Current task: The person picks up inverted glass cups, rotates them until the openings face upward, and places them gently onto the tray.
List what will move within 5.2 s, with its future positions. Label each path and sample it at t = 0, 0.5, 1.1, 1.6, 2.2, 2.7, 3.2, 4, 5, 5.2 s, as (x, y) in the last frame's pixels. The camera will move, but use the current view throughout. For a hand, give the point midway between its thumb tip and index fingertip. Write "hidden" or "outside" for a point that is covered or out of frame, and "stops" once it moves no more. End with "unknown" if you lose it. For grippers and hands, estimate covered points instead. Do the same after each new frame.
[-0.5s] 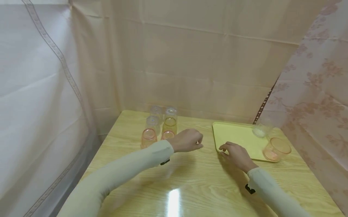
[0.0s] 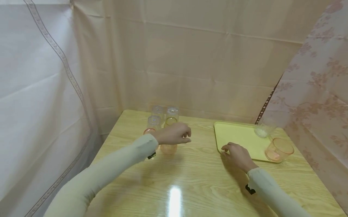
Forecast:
orange glass cup: (169, 146) (169, 146) (169, 146) (169, 146) (169, 146) (169, 143) (170, 144) (177, 141) (187, 138) (191, 137)
left hand: (191, 139) (178, 137) (173, 139) (173, 138) (173, 140) (174, 140) (173, 140) (179, 138) (186, 137) (188, 137)

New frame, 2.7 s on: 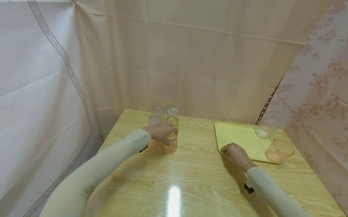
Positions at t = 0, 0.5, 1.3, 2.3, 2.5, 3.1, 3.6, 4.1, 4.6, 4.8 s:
orange glass cup: (170, 143) (171, 144) (179, 141) (188, 138) (192, 137) (199, 139) (201, 141) (205, 138) stops
left hand: (174, 140) (174, 140) (179, 137) (187, 137) (189, 137) (193, 139) (196, 141) (198, 140) stops
right hand: (222, 153) (222, 153) (222, 153) (222, 153) (221, 152) (213, 149) (210, 150) (214, 144) (215, 143) (216, 141)

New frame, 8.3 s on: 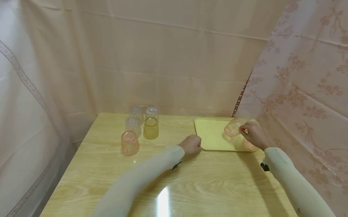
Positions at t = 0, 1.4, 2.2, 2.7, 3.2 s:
right hand: (239, 131) (242, 131) (241, 129) (234, 131) (222, 138)

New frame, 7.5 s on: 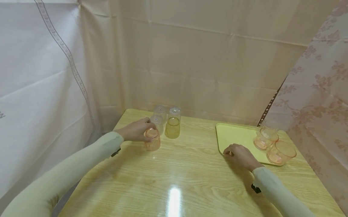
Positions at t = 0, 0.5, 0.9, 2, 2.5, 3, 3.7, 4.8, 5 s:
orange glass cup: (152, 139) (152, 139) (152, 138) (155, 139) (161, 139) (167, 141) (182, 142) (198, 146) (200, 146)
left hand: (155, 136) (156, 134) (156, 135) (157, 136) (162, 135) (169, 136) (183, 138) (198, 142) (199, 143)

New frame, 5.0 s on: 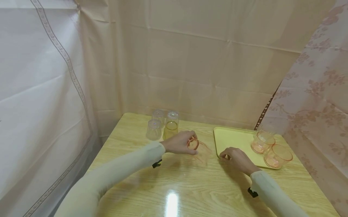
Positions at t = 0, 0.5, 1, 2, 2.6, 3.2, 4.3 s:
orange glass cup: (200, 149) (203, 150) (204, 149) (208, 144) (217, 138) (227, 135) (244, 138)
left hand: (197, 146) (199, 148) (199, 149) (200, 145) (199, 148) (205, 152) (216, 155)
right hand: (221, 159) (217, 156) (216, 153) (219, 147) (225, 143) (234, 140) (249, 144)

